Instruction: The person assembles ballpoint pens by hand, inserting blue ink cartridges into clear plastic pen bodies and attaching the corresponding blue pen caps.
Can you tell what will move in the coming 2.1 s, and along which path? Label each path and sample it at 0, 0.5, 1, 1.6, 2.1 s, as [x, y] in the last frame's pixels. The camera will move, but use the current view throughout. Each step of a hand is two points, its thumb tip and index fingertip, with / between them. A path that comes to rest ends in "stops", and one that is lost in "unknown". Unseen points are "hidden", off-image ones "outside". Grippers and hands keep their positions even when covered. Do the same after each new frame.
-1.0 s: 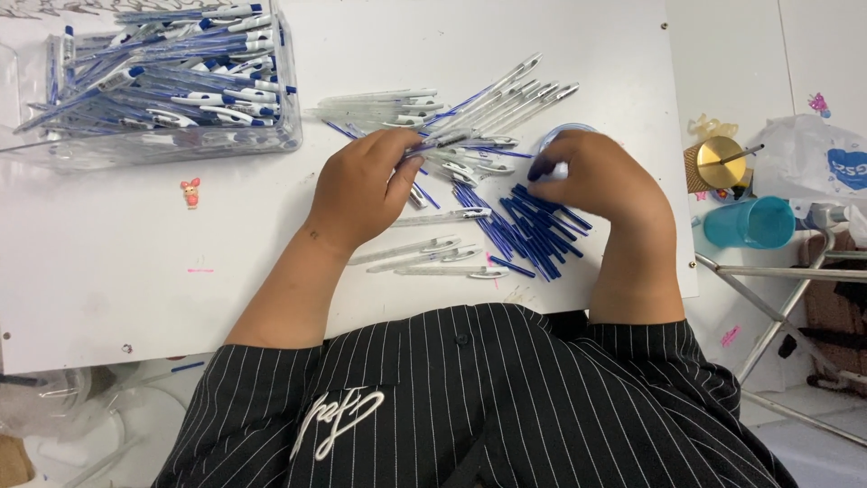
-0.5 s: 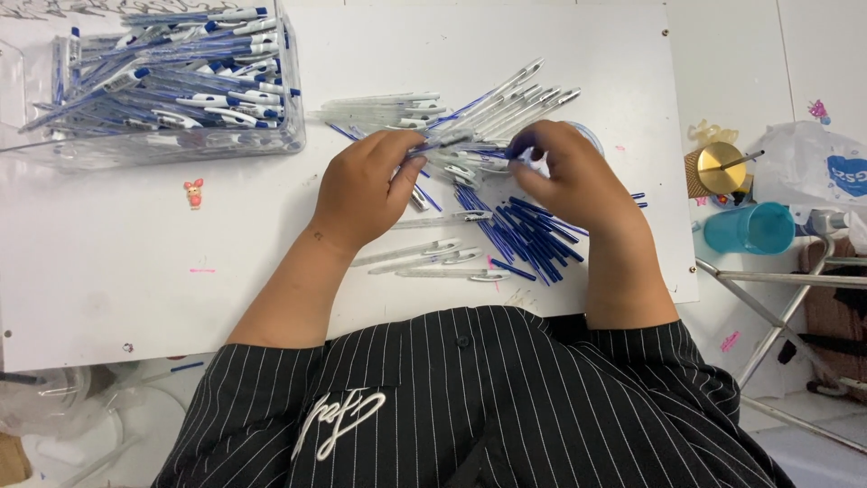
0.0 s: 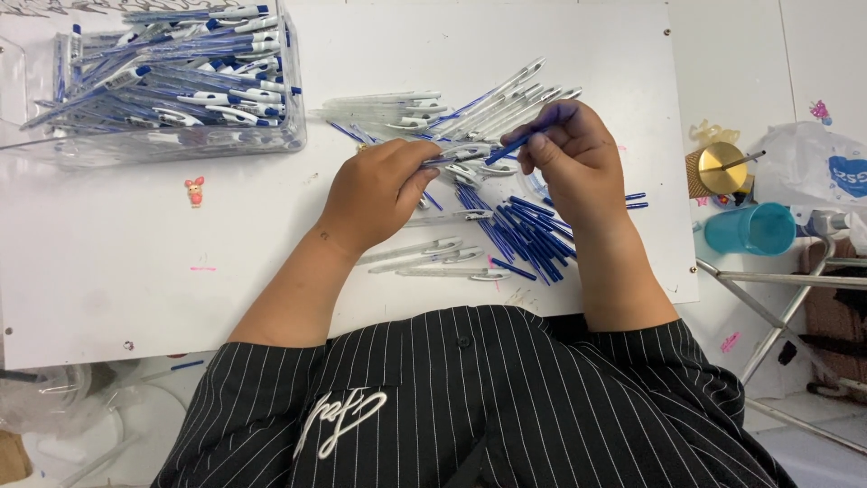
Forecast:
clear pen body with white clip: [442, 159] [441, 158] [448, 164] [447, 169] [194, 65]
blue pen cap: [509, 148] [518, 140] [504, 165] [504, 173] hidden
left hand: [432, 166]/[438, 151] [431, 164]/[437, 153] [437, 173]/[443, 170] [432, 173]/[435, 172] [176, 69]/[130, 14]
right hand: [529, 138]/[535, 120] [511, 141]/[521, 132] [503, 138]/[495, 181] [503, 127]/[501, 185] [570, 91]/[560, 86]

